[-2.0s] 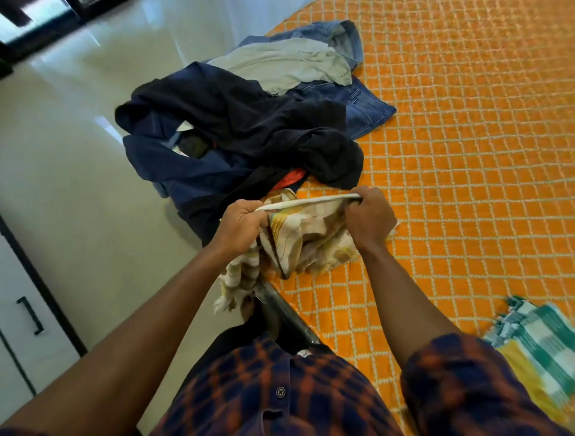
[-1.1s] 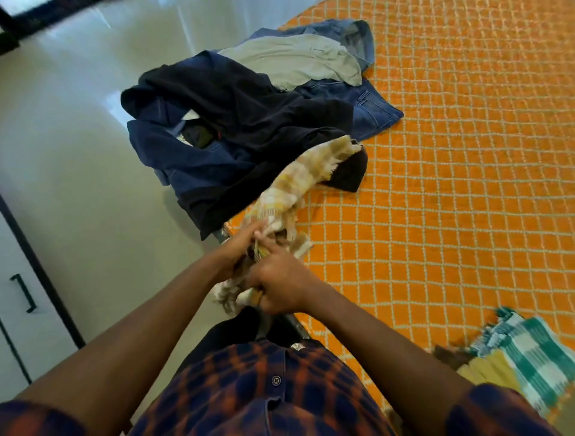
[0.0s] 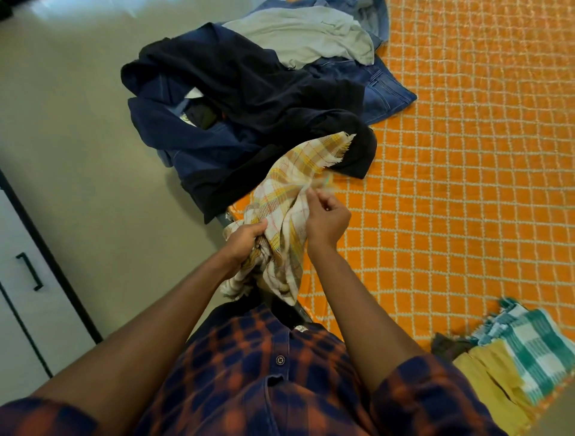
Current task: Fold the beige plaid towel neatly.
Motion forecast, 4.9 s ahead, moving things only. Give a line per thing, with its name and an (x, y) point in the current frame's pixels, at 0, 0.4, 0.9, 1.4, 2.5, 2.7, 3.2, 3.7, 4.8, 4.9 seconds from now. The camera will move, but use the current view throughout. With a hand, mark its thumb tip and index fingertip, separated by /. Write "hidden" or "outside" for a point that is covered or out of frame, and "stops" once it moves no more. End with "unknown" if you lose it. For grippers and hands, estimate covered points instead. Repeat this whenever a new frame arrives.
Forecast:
beige plaid towel: (283, 211) (270, 178) (270, 202) (265, 194) (267, 199) (262, 200) (264, 200) (268, 190) (269, 201) (269, 201)
left hand: (266, 222)/(277, 230) (254, 186)/(275, 198) (250, 195)/(274, 204) (229, 189)/(261, 197) (268, 212)/(270, 206) (267, 219)/(264, 211) (276, 224)/(274, 217) (280, 201)/(267, 221) (278, 199)/(279, 209) (283, 200)/(283, 208)
right hand: (312, 192)/(310, 198) (260, 204)/(258, 209) (281, 203)/(277, 211) (248, 244)/(263, 237) (266, 198)/(268, 207) (276, 200)/(278, 212) (262, 196)/(271, 203) (291, 178)/(288, 189) (281, 196)/(275, 206) (288, 194)/(281, 202)

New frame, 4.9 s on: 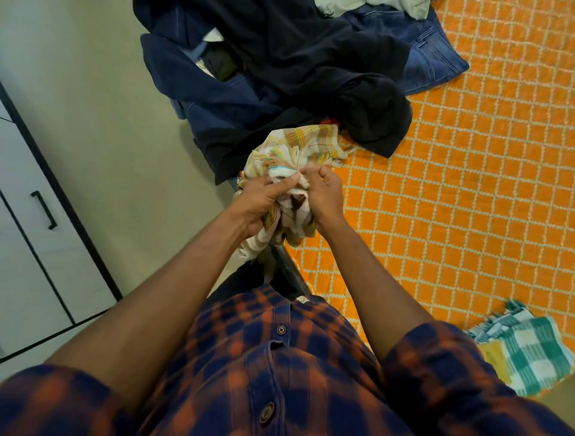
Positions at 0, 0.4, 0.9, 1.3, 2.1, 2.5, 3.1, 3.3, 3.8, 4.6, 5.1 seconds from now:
beige plaid towel: (285, 175) (286, 183) (294, 183) (265, 230) (256, 207) (254, 195) (253, 191) (250, 194) (257, 165) (270, 169) (261, 185)
left hand: (301, 178)/(299, 185) (289, 174)/(296, 178) (273, 217)/(286, 180) (282, 219)/(301, 196) (233, 203)/(237, 203) (217, 181)/(234, 212) (198, 177)/(207, 180) (198, 151)/(214, 156) (249, 157)/(261, 169) (259, 164)/(270, 187) (247, 160)/(251, 180)
right hand: (306, 170)/(298, 177) (309, 167)/(312, 162) (349, 158)/(336, 170) (294, 158)/(279, 172) (269, 189)/(276, 204) (263, 194)/(275, 217) (235, 238)/(240, 247) (274, 207)/(273, 222) (267, 146)/(262, 177) (265, 180)/(257, 197) (267, 197)/(254, 183)

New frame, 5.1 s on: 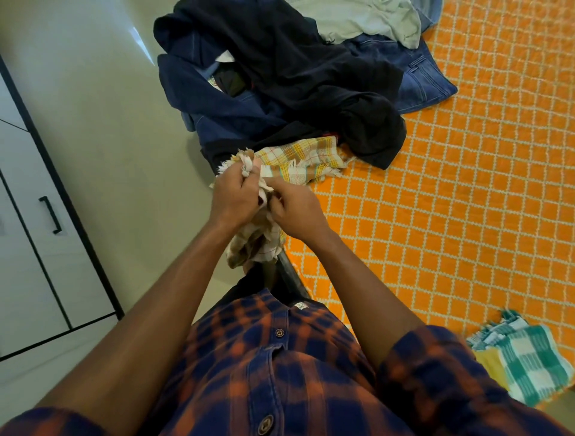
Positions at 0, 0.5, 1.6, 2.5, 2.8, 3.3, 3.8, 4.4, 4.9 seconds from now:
beige plaid towel: (268, 184) (198, 185) outside (56, 308) (48, 305) (34, 254) (20, 278) outside (16, 258)
left hand: (257, 160)/(259, 178) outside outside outside outside outside outside outside outside
right hand: (273, 195)/(261, 183) (299, 195)/(301, 192) (167, 181)/(164, 182) outside outside (91, 257)/(98, 241) (99, 194)/(83, 182) (47, 194)/(40, 171) (82, 204)/(88, 199)

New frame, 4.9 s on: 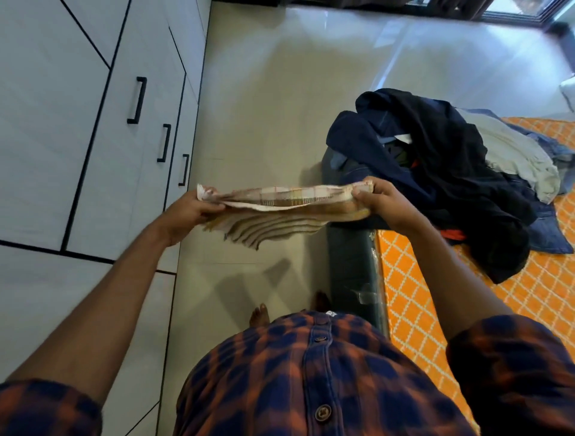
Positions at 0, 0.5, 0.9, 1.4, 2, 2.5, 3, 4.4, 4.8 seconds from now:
beige plaid towel: (283, 209) (282, 234) (284, 265) (317, 274) (523, 256) (487, 334) (465, 324) (494, 346) (498, 367)
left hand: (224, 207)/(231, 202) (246, 224)/(263, 233) (247, 252)/(248, 250) (271, 241)/(268, 232) (419, 206)/(412, 158) (407, 321)/(403, 309) (413, 267)/(406, 272) (462, 329)/(445, 304) (471, 358)/(451, 317)
right hand: (351, 198)/(354, 197) (329, 231)/(322, 242) (333, 257)/(330, 258) (371, 273)/(363, 272) (550, 264)/outside (506, 382)/(493, 374) (495, 337)/(494, 336) (438, 345)/(447, 331) (489, 369)/(498, 376)

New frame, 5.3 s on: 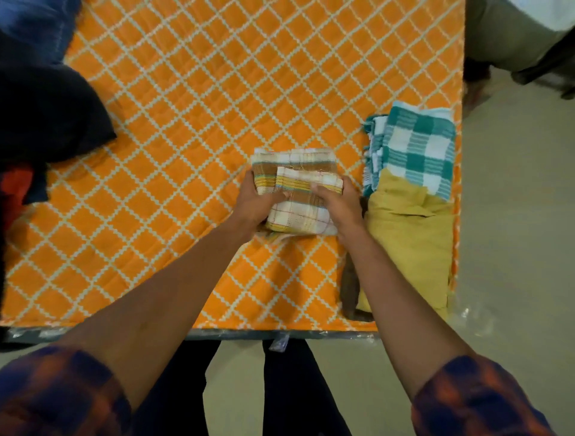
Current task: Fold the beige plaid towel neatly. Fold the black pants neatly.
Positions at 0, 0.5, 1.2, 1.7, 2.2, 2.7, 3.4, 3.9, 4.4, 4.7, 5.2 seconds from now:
beige plaid towel: (296, 191) (466, 136) (437, 157) hidden hidden hidden (326, 164) (326, 164) hidden hidden hidden
black pants: (49, 112) (49, 112) (49, 112) (49, 112) outside (21, 182) (147, 245) (130, 243) (20, 318) outside outside
left hand: (290, 192)/(270, 169) (434, 146)/(405, 116) (342, 153)/(343, 147) outside outside outside (122, 188)/(86, 144) (50, 171)/(52, 162) outside outside outside
right hand: (310, 184)/(329, 174) (459, 129)/(463, 136) (428, 133)/(455, 118) (86, 205)/(80, 186) outside (37, 257)/(9, 218) (163, 251)/(190, 221) (178, 285)/(173, 241) (91, 281)/(80, 273) outside outside

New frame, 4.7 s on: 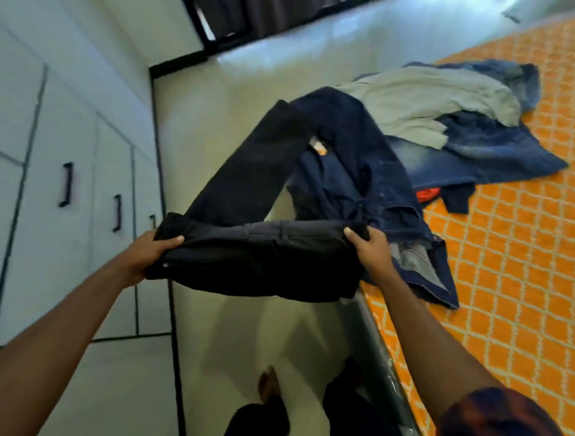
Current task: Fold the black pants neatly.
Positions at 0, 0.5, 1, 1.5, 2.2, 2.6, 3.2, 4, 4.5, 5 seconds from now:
black pants: (261, 252) (91, 303) (64, 257) (123, 109) (179, 118) (173, 102) (183, 142) (153, 141) (174, 129) (185, 134)
left hand: (184, 241)/(186, 238) outside outside (69, 80)/(55, 72) (167, 55)/(162, 31) (142, 92)/(125, 66) (146, 125)/(144, 89) (139, 106)/(133, 93) (157, 94)/(154, 95) (172, 112)/(171, 128)
right hand: (344, 230)/(344, 235) (172, 200)/(180, 208) (148, 178)/(178, 162) (133, 49)/(126, 57) (125, 43)/(132, 34) (176, 44)/(172, 48) (238, 103)/(224, 86) (154, 78)/(155, 84) (178, 90)/(174, 95) (176, 93)/(171, 95)

